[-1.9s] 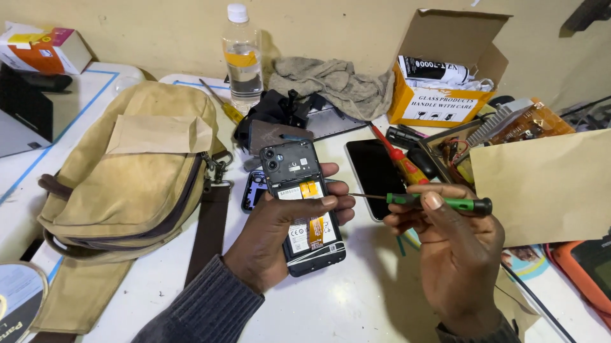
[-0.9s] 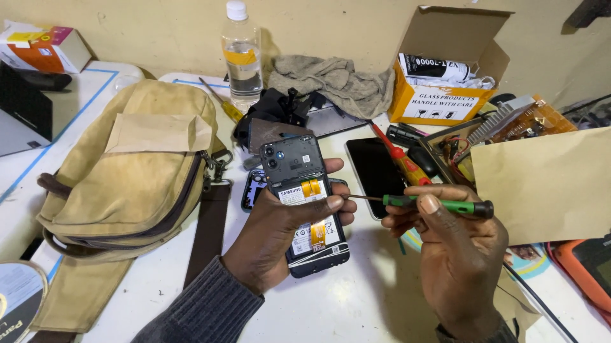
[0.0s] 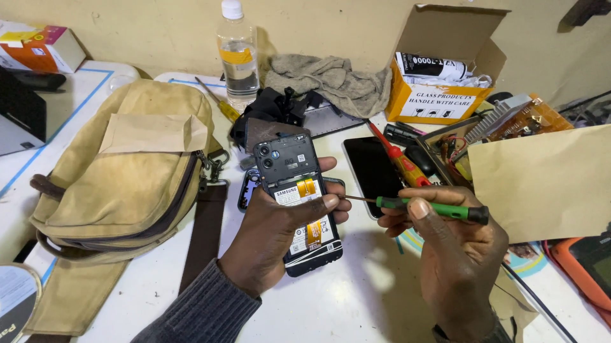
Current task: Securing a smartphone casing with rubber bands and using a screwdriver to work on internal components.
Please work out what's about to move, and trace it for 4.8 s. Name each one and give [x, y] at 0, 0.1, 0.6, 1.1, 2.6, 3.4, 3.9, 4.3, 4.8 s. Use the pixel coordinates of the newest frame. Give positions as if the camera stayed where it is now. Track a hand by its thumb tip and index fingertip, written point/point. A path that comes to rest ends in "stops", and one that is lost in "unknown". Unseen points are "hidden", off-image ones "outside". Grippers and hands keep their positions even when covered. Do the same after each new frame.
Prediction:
opened black Samsung smartphone with rubber band: [298, 204] [298, 204] [314, 216] [319, 222] [310, 197] [276, 181] [286, 187] [230, 170] [226, 171]
green-handled precision screwdriver: [420, 207] [420, 208] [400, 215] [390, 219] [379, 208] [394, 186] [380, 197] [351, 207] [335, 209]
left hand: [337, 199]/[332, 165] [337, 199]/[332, 165] [342, 200]/[343, 198] [343, 220]/[351, 187] [326, 199]/[308, 150] [301, 183]/[287, 152] [317, 185]/[328, 132] [261, 134]/[261, 123] [255, 137]/[242, 130]
right hand: [414, 204]/[404, 195] [414, 205]/[405, 196] [397, 219]/[410, 204] [386, 224]/[396, 209] [388, 212]/[382, 216] [402, 196]/[391, 184] [378, 203]/[375, 188] [352, 215]/[355, 202] [338, 217]/[338, 201]

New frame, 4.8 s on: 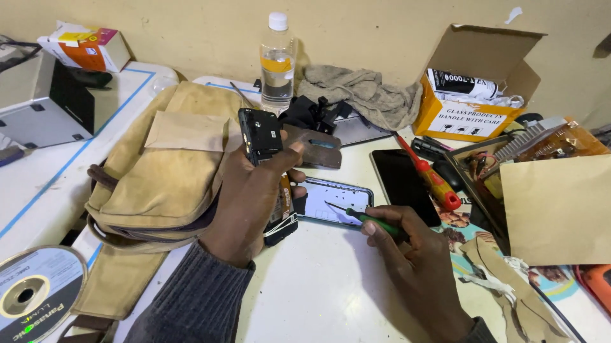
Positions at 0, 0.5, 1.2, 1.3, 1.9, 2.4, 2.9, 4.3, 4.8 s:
opened black Samsung smartphone with rubber band: [269, 175] [282, 188] [274, 184] [276, 184] [319, 206] [322, 205] [328, 209] [324, 205] [323, 206]
green-handled precision screwdriver: [368, 219] [378, 215] [342, 191] [339, 193] [401, 182] [407, 190] [431, 188] [438, 184] [436, 185]
left hand: [300, 144]/[286, 137] [311, 178]/[309, 160] [299, 175]/[292, 152] [300, 176]/[294, 152] [356, 192]/[349, 166] [362, 196]/[355, 165] [365, 195]/[359, 166] [359, 184]/[350, 158] [354, 186]/[347, 159]
right hand: [371, 226]/[370, 211] [377, 222]/[381, 209] [334, 201]/[332, 197] [328, 201]/[332, 202] [373, 181]/[368, 182] [368, 193]/[365, 192] [450, 164]/[402, 179] [427, 181]/[417, 176] [427, 182]/[419, 176]

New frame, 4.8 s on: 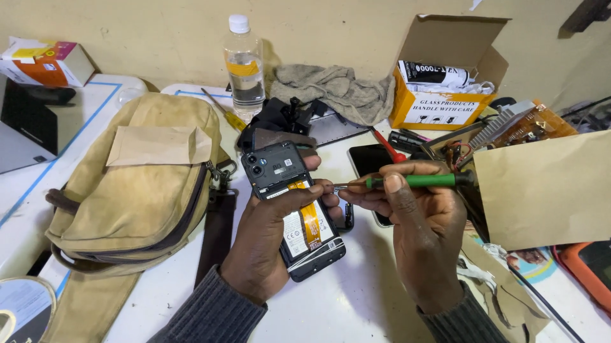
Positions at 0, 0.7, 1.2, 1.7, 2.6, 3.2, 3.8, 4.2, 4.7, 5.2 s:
opened black Samsung smartphone with rubber band: [293, 211] [321, 228] [327, 233] [326, 233] [325, 231] [316, 223] [308, 223] [309, 223] [305, 230] [304, 229]
green-handled precision screwdriver: [401, 182] [423, 175] [425, 173] [422, 172] [420, 175] [403, 176] [392, 172] [386, 180] [393, 180] [385, 180]
left hand: [322, 189]/[315, 161] [351, 219]/[353, 193] [357, 224]/[358, 178] [357, 225]/[360, 205] [356, 224]/[361, 218] [347, 224]/[332, 156] [344, 228]/[328, 158] [345, 231]/[331, 166] [344, 233]/[325, 165] [348, 233]/[332, 166]
right hand: [391, 180]/[384, 174] [410, 169]/[402, 165] [414, 166]/[404, 164] [411, 167]/[402, 164] [404, 170]/[397, 164] [385, 181]/[415, 167] [396, 180]/[394, 171] [397, 178]/[401, 186] [403, 179]/[397, 186] [404, 185]/[397, 177]

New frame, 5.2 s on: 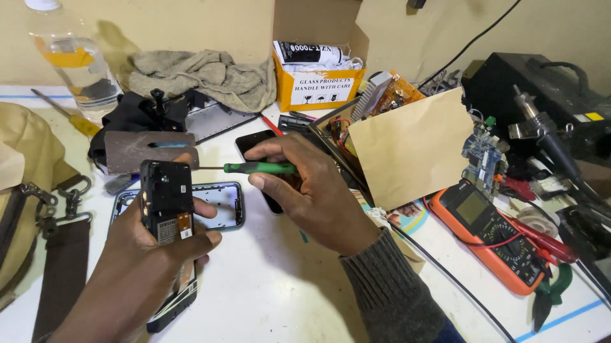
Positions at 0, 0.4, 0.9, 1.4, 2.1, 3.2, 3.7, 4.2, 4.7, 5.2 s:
opened black Samsung smartphone with rubber band: [172, 240] [172, 242] [144, 219] [109, 213] [153, 223] [151, 222] [140, 223] [135, 222] [140, 222] [166, 222]
green-handled precision screwdriver: [246, 168] [248, 169] [269, 159] [249, 188] [254, 179] [239, 183] [225, 184] [221, 184] [227, 181] [242, 182]
left hand: [223, 232]/[201, 162] [223, 234]/[204, 163] [184, 215]/[184, 191] [152, 197]/[146, 171] [185, 197]/[183, 175] [180, 188]/[171, 165] [161, 181]/[145, 162] [151, 178]/[139, 161] [156, 179]/[145, 159] [202, 202]/[192, 166]
right hand: [264, 170]/[262, 163] [260, 171]/[261, 165] [268, 170]/[267, 155] [247, 198]/[243, 185] [252, 189]/[250, 174] [240, 196]/[236, 177] [226, 195]/[224, 176] [223, 195]/[224, 175] [228, 191]/[229, 170] [242, 187]/[243, 168]

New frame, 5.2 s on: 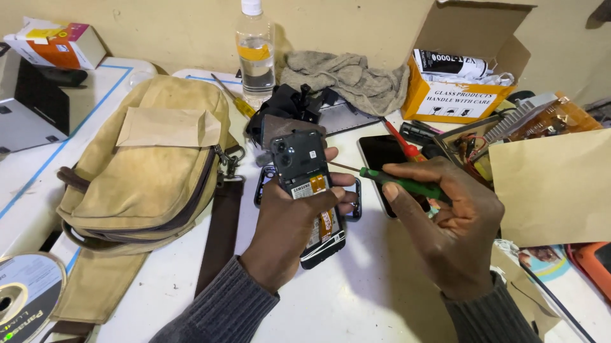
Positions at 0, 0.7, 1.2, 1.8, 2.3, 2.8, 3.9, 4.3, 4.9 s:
opened black Samsung smartphone with rubber band: [307, 199] [315, 201] [326, 211] [328, 212] [329, 214] [321, 188] [316, 192] [318, 192] [310, 183]
green-handled precision screwdriver: [390, 179] [383, 197] [413, 177] [413, 176] [410, 176] [390, 163] [387, 164] [385, 164] [413, 154]
left hand: [343, 189]/[335, 155] [348, 197]/[345, 164] [352, 195]/[344, 140] [356, 195]/[351, 146] [357, 195]/[352, 146] [342, 195]/[339, 127] [347, 209]/[342, 138] [346, 209]/[341, 137] [332, 194]/[329, 140]
right hand: [391, 184]/[393, 166] [388, 200]/[390, 183] [421, 180]/[425, 165] [417, 178]/[420, 163] [415, 179]/[416, 163] [419, 160]/[410, 183] [398, 174]/[385, 160] [405, 170]/[394, 166] [415, 164]/[405, 152]

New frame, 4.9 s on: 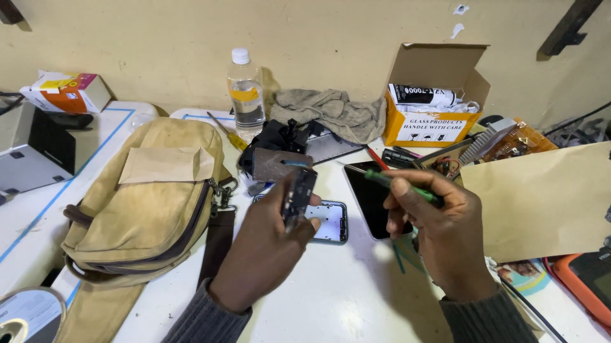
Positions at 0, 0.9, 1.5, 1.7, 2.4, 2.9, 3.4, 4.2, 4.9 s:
opened black Samsung smartphone with rubber band: [296, 212] [267, 217] [282, 221] [282, 220] [279, 217] [276, 215] [298, 229] [303, 235] [305, 207]
green-handled precision screwdriver: [388, 181] [357, 211] [365, 206] [365, 206] [362, 206] [363, 201] [371, 196] [367, 200] [371, 194]
left hand: [316, 221]/[313, 172] [295, 200]/[287, 184] [308, 203]/[307, 184] [306, 200]/[307, 181] [308, 199]/[303, 177] [310, 200]/[300, 177] [313, 187]/[315, 158] [320, 194]/[324, 163] [323, 201]/[316, 152]
right hand: [390, 190]/[381, 179] [356, 215]/[356, 206] [365, 211]/[364, 201] [365, 211]/[363, 200] [364, 210]/[361, 201] [365, 209]/[364, 195] [373, 202]/[375, 188] [368, 205]/[370, 191] [381, 195]/[382, 197]

